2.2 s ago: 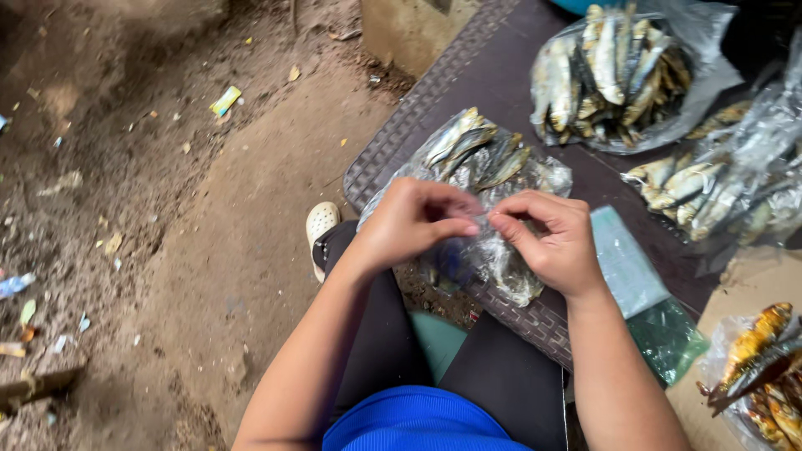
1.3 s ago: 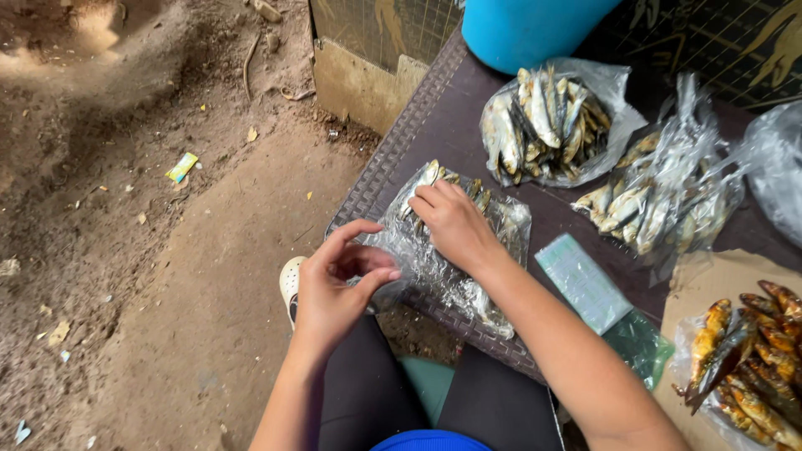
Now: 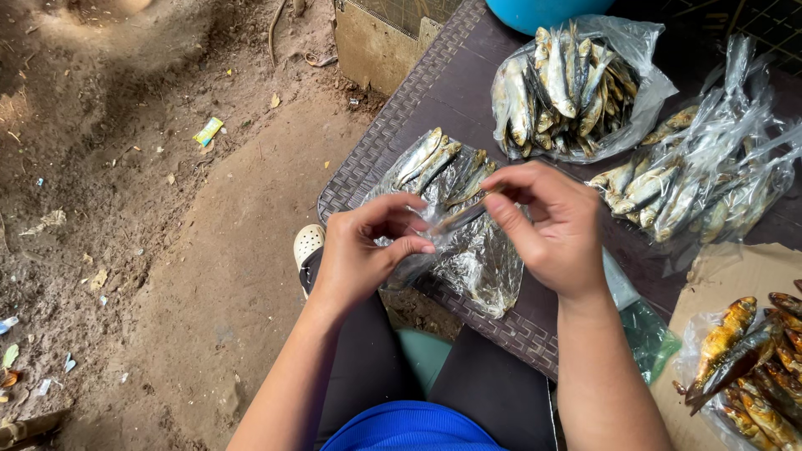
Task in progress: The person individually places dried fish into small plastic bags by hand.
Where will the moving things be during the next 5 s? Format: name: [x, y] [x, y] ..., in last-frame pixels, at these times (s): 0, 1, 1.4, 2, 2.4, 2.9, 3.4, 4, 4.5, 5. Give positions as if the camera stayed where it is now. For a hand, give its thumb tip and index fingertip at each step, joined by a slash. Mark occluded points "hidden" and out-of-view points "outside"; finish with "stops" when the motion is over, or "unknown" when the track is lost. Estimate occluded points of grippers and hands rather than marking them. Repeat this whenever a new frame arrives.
small clear plastic bag: [411, 251] [398, 343] [395, 380] [415, 383] [438, 379] [443, 378] [435, 387] [439, 388] [433, 352] [432, 401]
small dried fish: [461, 215] [403, 364] [380, 424] hidden hidden hidden hidden hidden hidden [428, 443]
left hand: [429, 242]/[422, 204] [414, 316]/[416, 305] [398, 359]/[399, 345] [422, 392]/[440, 374] [433, 368]/[436, 349] [437, 378]/[434, 363] [439, 389]/[441, 372] [422, 416]/[430, 400] [448, 347]/[444, 331] [439, 370]/[446, 361]
right hand: [492, 195]/[492, 180] [427, 334]/[428, 322] [414, 385]/[401, 374] [464, 370]/[468, 370] [454, 445]/[451, 422] [505, 397]/[503, 393] [444, 384]/[436, 362] [499, 368]/[489, 365] [433, 358]/[418, 363] [459, 375]/[458, 366]

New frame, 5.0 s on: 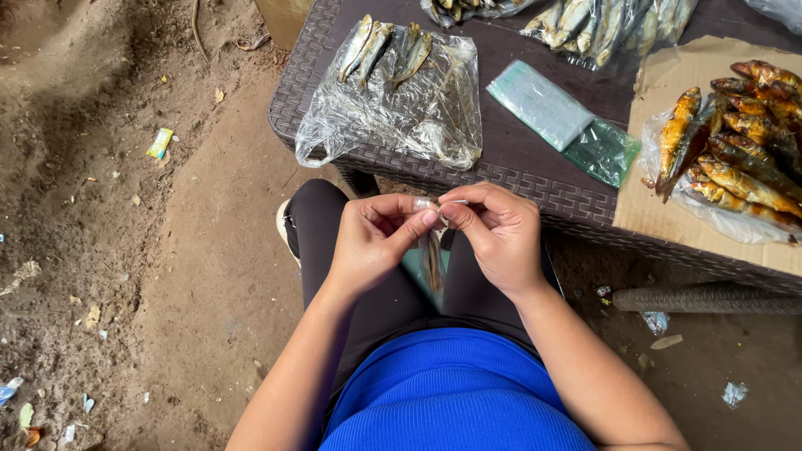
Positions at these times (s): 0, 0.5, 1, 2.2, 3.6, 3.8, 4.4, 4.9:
small clear plastic bag: [431, 244] [427, 264] [410, 242] [478, 64] [489, 79] [502, 68] outside [624, 10]
small dried fish: [432, 261] [423, 288] hidden hidden hidden hidden hidden hidden
left hand: [430, 216]/[435, 211] [439, 238]/[446, 234] [424, 217]/[420, 214] [486, 31]/[487, 30] [497, 66]/[480, 87] [505, 65]/[488, 86] outside outside
right hand: [447, 208]/[445, 201] [447, 235]/[437, 219] [432, 218]/[432, 223] [514, 21]/[511, 28] [528, 31]/[516, 27] [538, 10]/[531, 12] outside [634, 63]/[643, 60]

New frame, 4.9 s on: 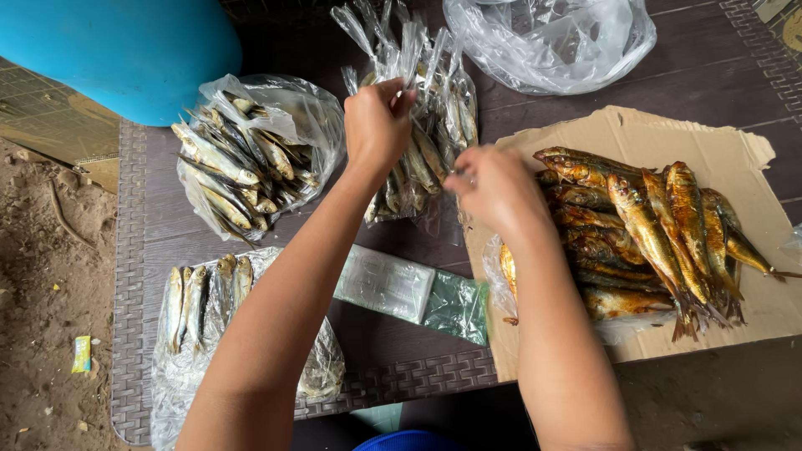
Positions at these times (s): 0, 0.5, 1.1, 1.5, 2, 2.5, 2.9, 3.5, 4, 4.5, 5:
small clear plastic bag: [416, 138] [409, 134] [408, 148] [403, 153] stops
small clear plastic bag: [441, 219] [444, 207] [431, 157] [462, 153] [297, 298] outside outside outside [205, 431] [216, 424] [223, 430]
small dried fish: hidden hidden hidden hidden hidden hidden [161, 357] [161, 357] [172, 344] [171, 343] [124, 370]
left hand: [412, 91]/[400, 81] [392, 104]/[381, 89] [405, 133]/[395, 101] [395, 127]/[388, 104] [297, 333]/[269, 238] [187, 420]/[155, 366] outside/[189, 406] [232, 418]/[213, 366] [227, 388]/[214, 362] [241, 378]/[226, 355] [249, 382]/[237, 362]
right hand: [449, 190]/[459, 177] [457, 186]/[467, 185] [446, 196]/[453, 196] [484, 134]/[477, 129] [312, 264]/[314, 281] [178, 408]/[162, 381] [213, 347]/[205, 348] [248, 385]/[249, 380] [250, 319]/[212, 328] [252, 313]/[219, 319] [212, 324]/[206, 264]

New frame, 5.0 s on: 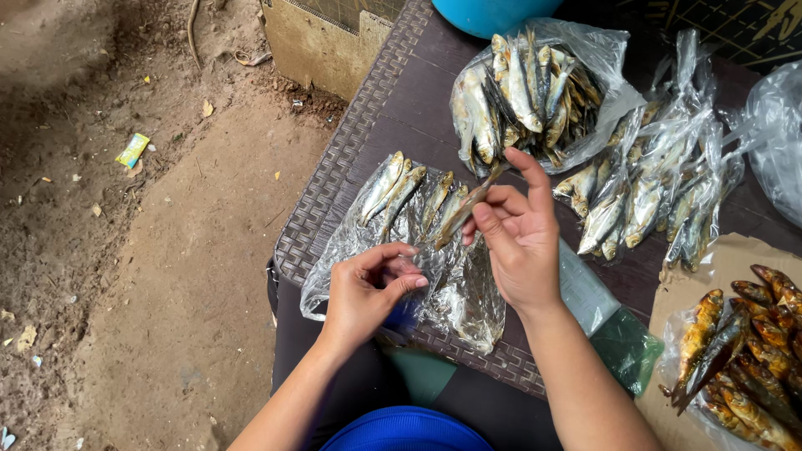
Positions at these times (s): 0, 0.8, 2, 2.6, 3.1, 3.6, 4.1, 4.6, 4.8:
small clear plastic bag: [407, 304] [412, 285] [388, 289] [391, 289] [400, 284] [403, 276] [398, 289] [389, 289] [389, 287]
small dried fish: [469, 205] [430, 254] hidden hidden hidden hidden hidden hidden hidden
small dried fish: [456, 200] [456, 200] [453, 204] [484, 207] [465, 221] [433, 237] hidden hidden hidden
left hand: [420, 275]/[415, 252] [420, 258]/[423, 250] [414, 256]/[414, 246] [419, 252]/[415, 242] [427, 247]/[420, 240] [431, 243]/[427, 238] [423, 262]/[417, 258] [409, 259]/[402, 253] [409, 256]/[404, 251]
right hand: [481, 210]/[507, 155] [447, 235]/[447, 225] [453, 246]/[429, 232] [521, 200]/[530, 182] [498, 207]/[502, 192] [465, 227]/[464, 215] [462, 220]/[458, 210] [447, 237]/[423, 222] [465, 221]/[443, 209]

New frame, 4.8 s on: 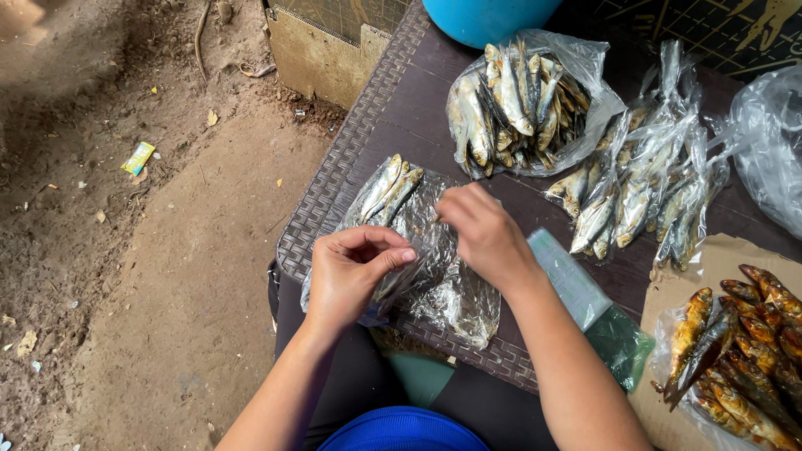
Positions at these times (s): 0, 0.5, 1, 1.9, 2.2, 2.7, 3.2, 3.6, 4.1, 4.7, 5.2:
small clear plastic bag: [391, 283] [400, 280] [407, 279] [302, 293] [279, 291] [284, 274] [329, 249] [351, 282] [408, 285] [489, 293] [478, 275]
small dried fish: [441, 210] [467, 220] [432, 252] hidden hidden hidden hidden hidden hidden hidden hidden
left hand: [410, 253]/[405, 248] [419, 251]/[415, 246] [424, 251]/[418, 247] [314, 258]/[306, 255] [282, 268]/[275, 262] [325, 309]/[311, 262] [314, 291]/[335, 278] [356, 293]/[366, 278] [393, 307]/[397, 318] [493, 220]/[486, 216] [472, 235]/[462, 241]
right hand: [463, 221]/[442, 209] [503, 203]/[503, 194] [451, 236]/[445, 227] [323, 291]/[320, 268] [294, 280]/[293, 279] [298, 257]/[298, 259] [393, 191]/[387, 177] [381, 271]/[352, 255] [457, 255]/[445, 254] [453, 278]/[446, 293] [504, 244]/[493, 253]

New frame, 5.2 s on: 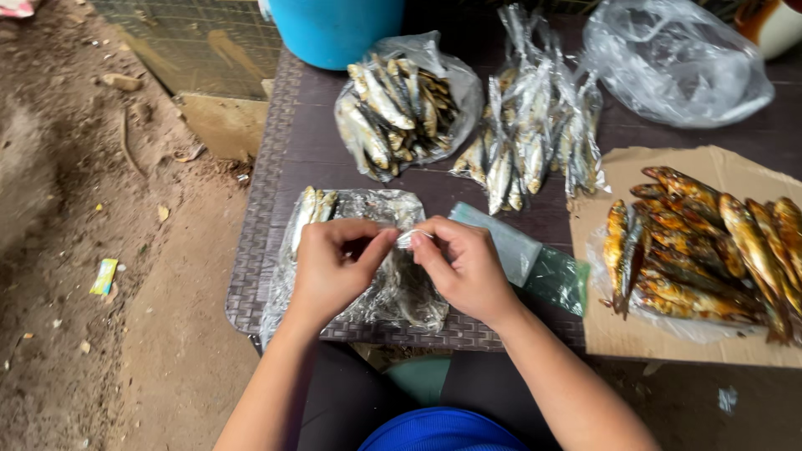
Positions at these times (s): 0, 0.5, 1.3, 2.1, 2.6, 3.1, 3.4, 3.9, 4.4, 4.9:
small clear plastic bag: [407, 269] [410, 297] [388, 298] [387, 299] [387, 301] [386, 302] [388, 302] [388, 303] [389, 308] [393, 301]
left hand: [389, 236]/[385, 244] [411, 262]/[411, 254] [398, 252]/[399, 248] [400, 258]/[393, 262] [406, 265]/[400, 257] [406, 268]/[397, 272] [410, 269]/[398, 275] [413, 269]/[404, 260] [406, 263]/[408, 256] [420, 256]/[431, 257]
right hand: [417, 234]/[413, 245] [417, 236]/[405, 238] [407, 261]/[414, 258] [416, 258]/[405, 248] [417, 258]/[412, 251] [414, 261]/[412, 253] [416, 259]/[417, 256] [420, 259]/[416, 252] [437, 239]/[437, 233] [438, 238]/[437, 234]

